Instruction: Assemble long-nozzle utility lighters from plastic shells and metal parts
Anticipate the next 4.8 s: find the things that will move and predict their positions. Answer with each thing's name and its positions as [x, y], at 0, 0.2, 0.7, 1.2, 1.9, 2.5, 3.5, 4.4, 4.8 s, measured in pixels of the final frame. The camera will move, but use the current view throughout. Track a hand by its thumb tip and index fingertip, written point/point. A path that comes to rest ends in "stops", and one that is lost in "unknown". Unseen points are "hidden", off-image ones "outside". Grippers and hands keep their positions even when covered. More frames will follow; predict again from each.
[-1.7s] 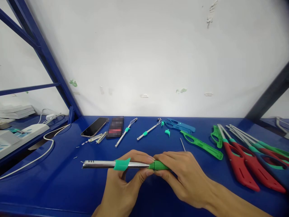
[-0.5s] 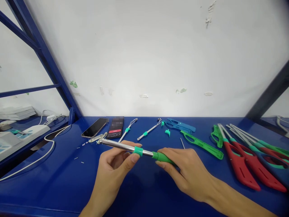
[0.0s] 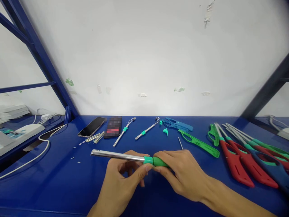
green long-nozzle lighter: [156, 162] [156, 161] [137, 153] [134, 162] [136, 164] [136, 152] [135, 157] stops
teal plastic collar: [149, 160] [148, 159] [129, 148] [125, 156] [128, 158] [129, 147] [127, 153] [130, 152] [130, 152]
left hand: [154, 162]/[150, 162] [154, 162]/[150, 160] [128, 143]/[137, 140] [128, 152]/[140, 157] [130, 157]/[142, 155] [130, 147]/[138, 140] [117, 141]/[122, 154] [123, 143]/[127, 151] [124, 143]/[127, 151]
right hand: [154, 165]/[158, 171] [153, 165]/[153, 164] [152, 167]/[149, 170] [148, 181]/[136, 178] [149, 180]/[141, 189] [153, 178]/[138, 150] [151, 182]/[138, 152] [149, 170]/[141, 147] [149, 173]/[141, 148]

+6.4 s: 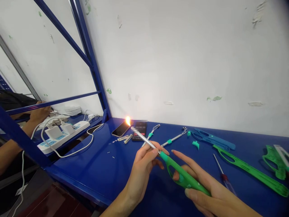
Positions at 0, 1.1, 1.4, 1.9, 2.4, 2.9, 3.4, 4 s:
green long-nozzle lighter: [168, 160] [173, 162] [175, 162] [179, 161] [176, 172] [176, 172] [176, 172] [166, 167]
teal plastic collar: [163, 155] [166, 155] [167, 156] [172, 158] [168, 172] stops
small screwdriver with red and clear handle: [224, 175] [224, 175] [224, 175] [224, 175] [224, 175] [224, 175] [224, 175] [250, 173]
left hand: [159, 147]/[162, 153] [163, 144]/[167, 147] [169, 151]/[169, 149] [128, 131]/[127, 128] [112, 153]/[111, 148] [114, 148]/[113, 145] unknown
right hand: [183, 185]/[172, 153] [187, 172]/[175, 159] [187, 171]/[178, 168] [192, 171]/[189, 167] [191, 183]/[184, 174] [208, 152]/[203, 151] [219, 158]/[211, 157] [220, 161]/[210, 162]

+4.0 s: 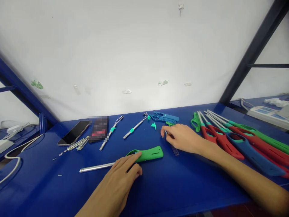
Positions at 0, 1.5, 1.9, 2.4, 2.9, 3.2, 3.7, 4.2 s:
green long-nozzle lighter: [127, 159] [115, 170] stops
teal plastic collar: [128, 163] [128, 163] [128, 163] [128, 163] [128, 163] [128, 163] [128, 163] [105, 174]
small screwdriver with red and clear handle: [173, 145] [160, 148] [159, 149] [155, 149] [154, 149] [155, 150] hidden [158, 135]
left hand: [123, 176]/[142, 174] [137, 161]/[144, 163] [137, 161]/[145, 164] [137, 162]/[145, 164] [139, 161]/[146, 160] [141, 161]/[146, 161] [148, 161]/[154, 160] [153, 154]/[156, 155]
right hand: [169, 136]/[163, 138] [150, 152]/[148, 160] [151, 153]/[150, 162] [151, 151]/[149, 161] [151, 151]/[150, 162] [151, 152]/[149, 162] [151, 148]/[162, 107] [149, 142]/[147, 119]

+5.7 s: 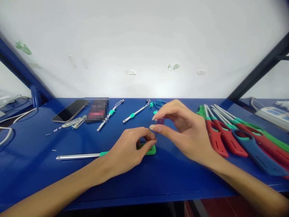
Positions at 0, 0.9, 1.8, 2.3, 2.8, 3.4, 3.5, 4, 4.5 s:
small screwdriver with red and clear handle: [159, 125] [158, 128] [157, 129] [156, 130] [161, 130] [158, 132] [158, 133] [161, 131] [161, 128]
left hand: [154, 140]/[154, 145] [156, 142]/[157, 147] [154, 142]/[157, 149] [155, 143]/[155, 148] [156, 145]/[160, 149] stops
right hand: [154, 126]/[152, 119] [158, 123]/[151, 116] [161, 124]/[151, 115] [161, 122]/[148, 119] [152, 132]/[151, 126] [159, 127]/[147, 123] [158, 130]/[151, 128] [161, 123]/[151, 121] [164, 119]/[152, 113]

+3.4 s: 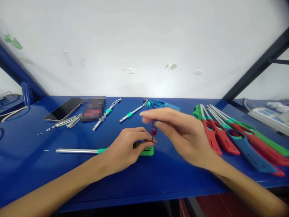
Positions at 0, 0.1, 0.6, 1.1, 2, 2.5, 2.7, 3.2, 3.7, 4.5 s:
small screwdriver with red and clear handle: [154, 131] [154, 132] [158, 130] [158, 127] [162, 131] [161, 133] [162, 133] [162, 133] [161, 133] hidden
right hand: [156, 126]/[143, 122] [154, 129]/[147, 126] [157, 122]/[147, 120] [160, 117]/[149, 112] [158, 123]/[149, 121] [156, 125]/[149, 123] [158, 126]/[154, 121] [161, 126]/[148, 130] [160, 126]/[149, 121] [158, 133]/[150, 134]

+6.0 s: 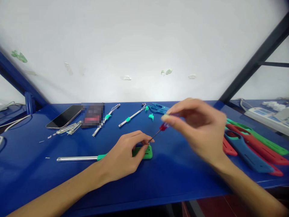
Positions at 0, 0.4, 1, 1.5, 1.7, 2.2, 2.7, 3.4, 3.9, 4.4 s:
green long-nozzle lighter: [109, 156] [108, 155] [108, 156] [117, 156] [113, 157] [116, 157] [113, 153] [114, 154] [131, 124] [119, 140]
teal plastic collar: [101, 157] [99, 157] [100, 157] hidden hidden hidden hidden hidden [124, 114] [111, 135]
small screwdriver with red and clear handle: [163, 128] [162, 114] [150, 128] stops
left hand: [146, 144]/[154, 146] [138, 145]/[142, 154] [141, 150]/[146, 159] [109, 145]/[120, 151] [107, 148]/[114, 147] [102, 161]/[120, 148] [110, 154]/[120, 146] [112, 153]/[122, 151] [110, 153]/[118, 145] [127, 152]/[127, 155]
right hand: [159, 119]/[167, 117] [166, 106]/[171, 106] [151, 130]/[149, 130] [133, 172]/[125, 156] [132, 167]/[119, 161] [137, 170]/[121, 162] [134, 160]/[127, 149] [134, 160]/[130, 156] [139, 129]/[140, 143] [123, 157]/[132, 160]

